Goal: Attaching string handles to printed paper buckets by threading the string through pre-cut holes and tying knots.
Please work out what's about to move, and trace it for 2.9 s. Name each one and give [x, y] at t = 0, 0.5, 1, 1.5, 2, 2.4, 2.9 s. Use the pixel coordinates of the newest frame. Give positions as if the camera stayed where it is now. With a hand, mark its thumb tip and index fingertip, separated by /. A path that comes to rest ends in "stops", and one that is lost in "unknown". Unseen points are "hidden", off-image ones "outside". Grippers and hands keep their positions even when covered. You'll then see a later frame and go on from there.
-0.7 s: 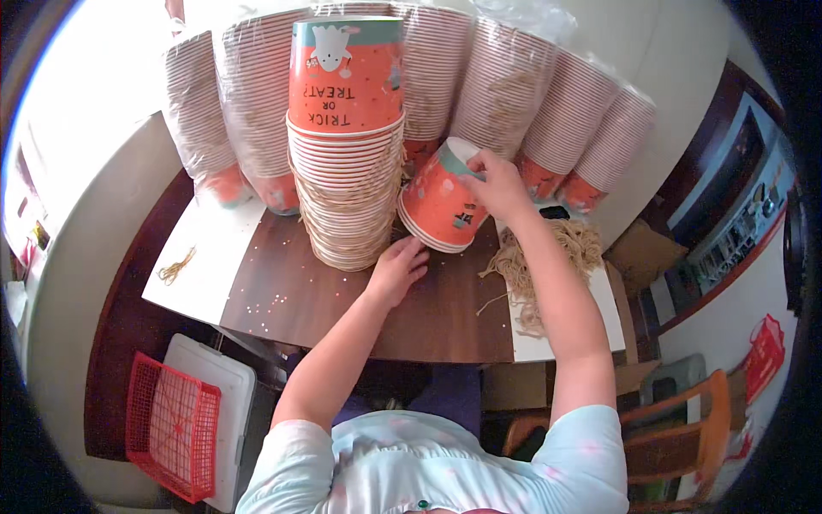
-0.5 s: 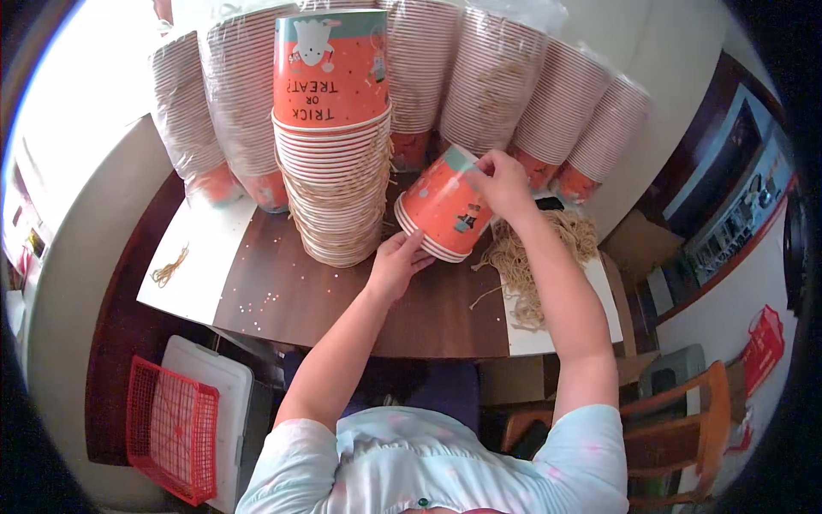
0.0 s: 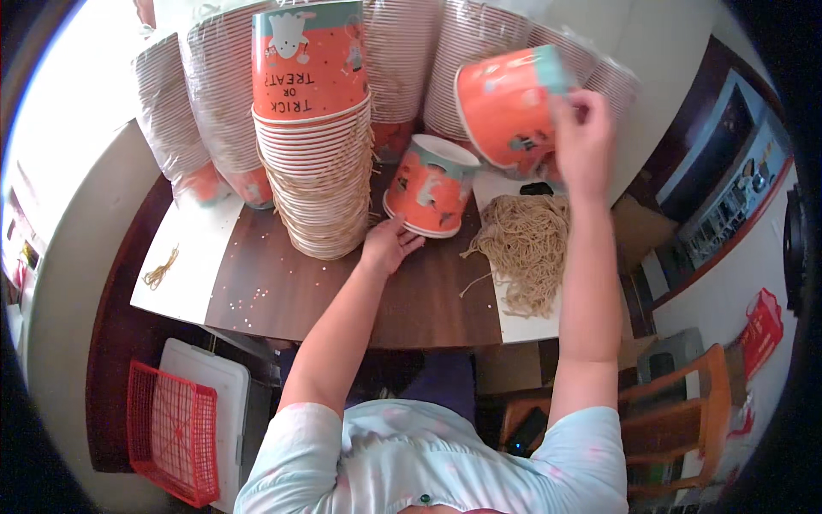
orange printed paper bucket: [514, 111] [416, 257] [369, 273] stops
piece of tan string: [477, 281] [472, 287] [467, 293] [468, 322] [458, 328] [453, 331] [454, 340]
left hand: [401, 211]/[408, 213] [412, 305]/[410, 287] [371, 328]/[373, 311] [403, 355]/[414, 373] [393, 373]/[399, 380] [378, 365]/[394, 377] [389, 388]/[388, 389]
right hand: [555, 102]/[564, 108] [466, 288]/[450, 281] [467, 296]/[467, 286] [423, 368]/[422, 361] [409, 372]/[406, 363] [412, 379]/[402, 369] [410, 388]/[401, 381]

